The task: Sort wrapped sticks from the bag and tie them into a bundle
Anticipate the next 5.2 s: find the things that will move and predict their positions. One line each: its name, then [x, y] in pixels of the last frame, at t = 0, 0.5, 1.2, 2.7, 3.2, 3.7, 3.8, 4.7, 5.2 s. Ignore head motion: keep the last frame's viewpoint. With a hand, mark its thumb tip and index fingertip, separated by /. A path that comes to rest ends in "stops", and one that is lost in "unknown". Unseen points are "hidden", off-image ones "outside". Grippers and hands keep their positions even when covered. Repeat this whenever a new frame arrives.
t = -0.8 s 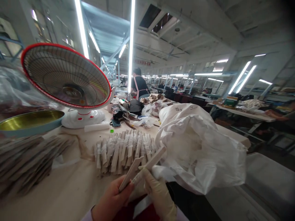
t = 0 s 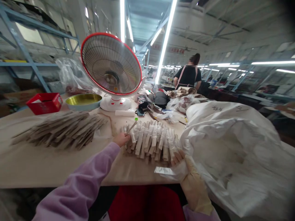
beige wrapped stick: [131, 128] [161, 153] [163, 155] [171, 173] [170, 171] [166, 169] [167, 170] hidden hidden
beige wrapped stick: [130, 130] [160, 154] [160, 153] [166, 167] [172, 166] [173, 159] [172, 162] [169, 159] [167, 157]
thin translucent plastic strips: [171, 173] [175, 169] [193, 156] [191, 160] [192, 171] [186, 167] [182, 171] [172, 175] [171, 172]
left hand: [129, 134]/[128, 139] [165, 167]/[160, 169] [159, 159]/[164, 169] [163, 174]/[163, 180] [166, 175]/[161, 181] [162, 172]/[155, 181] [161, 172]/[153, 180] [138, 136]/[136, 134] [168, 170]/[163, 171]
right hand: [180, 158]/[179, 150] [189, 151]/[182, 145] [191, 152]/[191, 155] [191, 156]/[188, 162] [177, 163]/[176, 164] [180, 159]/[175, 161] [176, 160]/[172, 165] [170, 168]/[175, 153] [183, 154]/[176, 148]

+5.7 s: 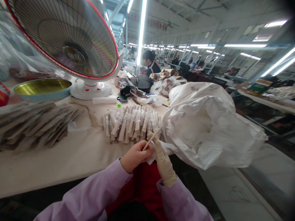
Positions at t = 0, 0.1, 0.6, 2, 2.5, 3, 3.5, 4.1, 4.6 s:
beige wrapped stick: [151, 139] [150, 137] [143, 155] hidden [156, 145] [159, 143] [166, 143] [134, 119] hidden
thin translucent plastic strips: [158, 149] [159, 149] [159, 150] [179, 148] [180, 141] [179, 145] [175, 152] [171, 162] [161, 150]
left hand: [155, 148]/[149, 150] [158, 151]/[150, 152] [158, 152]/[147, 153] [153, 139]/[155, 138] [150, 151]/[152, 142] [149, 153]/[150, 145] [152, 153]/[147, 159] [128, 132]/[130, 131] [138, 134]/[139, 133]
right hand: [157, 143]/[152, 137] [156, 145]/[152, 137] [163, 143]/[159, 133] [176, 139]/[177, 145] [175, 136]/[175, 142] [165, 143]/[166, 146] unknown

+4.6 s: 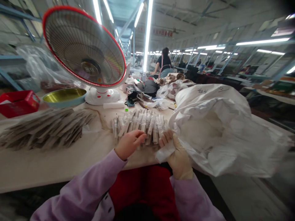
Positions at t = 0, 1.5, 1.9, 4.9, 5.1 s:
thin translucent plastic strips: [166, 152] [147, 145] [193, 205] hidden hidden
large white woven sack: [221, 129] [221, 129] [221, 129] [221, 129] [215, 119]
left hand: [144, 135]/[145, 135] [132, 145]/[136, 142] [181, 219]/outside [154, 136]/[156, 143] [152, 137]/[153, 143]
right hand: [175, 136]/[171, 131] [147, 142]/[145, 139] [176, 200]/[162, 187] [190, 147]/[182, 151] [202, 137]/[199, 136]

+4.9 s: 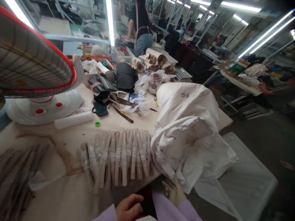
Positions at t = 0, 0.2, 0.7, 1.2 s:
large white woven sack: [190, 134] [191, 125] [193, 115] hidden
left hand: [143, 205]/[144, 201] [140, 205]/[141, 201] [166, 213]/[165, 207] outside/[187, 214]
right hand: [173, 175]/[166, 179] [183, 162]/[181, 161] [230, 136]/[221, 132] unknown

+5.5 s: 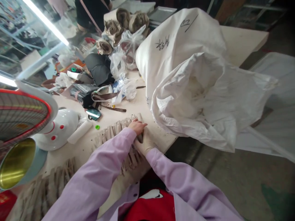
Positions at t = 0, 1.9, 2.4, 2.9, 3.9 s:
beige wrapped stick: hidden [146, 134] [147, 128] [138, 124] [137, 131]
left hand: [143, 127]/[147, 126] [143, 135]/[142, 137] [140, 136]/[139, 137] [141, 136]/[139, 137] [132, 133]/[131, 130]

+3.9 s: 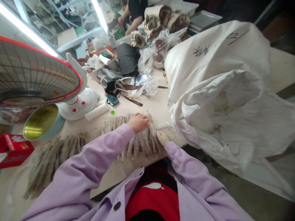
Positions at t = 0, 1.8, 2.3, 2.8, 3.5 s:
beige wrapped stick: [152, 126] [146, 142] [143, 134] stops
left hand: [149, 125]/[148, 123] [149, 159]/[147, 160] [148, 151]/[147, 154] [131, 156]/[127, 151] [132, 167]/[129, 159]
right hand: [157, 131]/[156, 133] [151, 145]/[156, 134] [153, 143]/[156, 132] [153, 138]/[156, 133] [149, 144]/[155, 132]

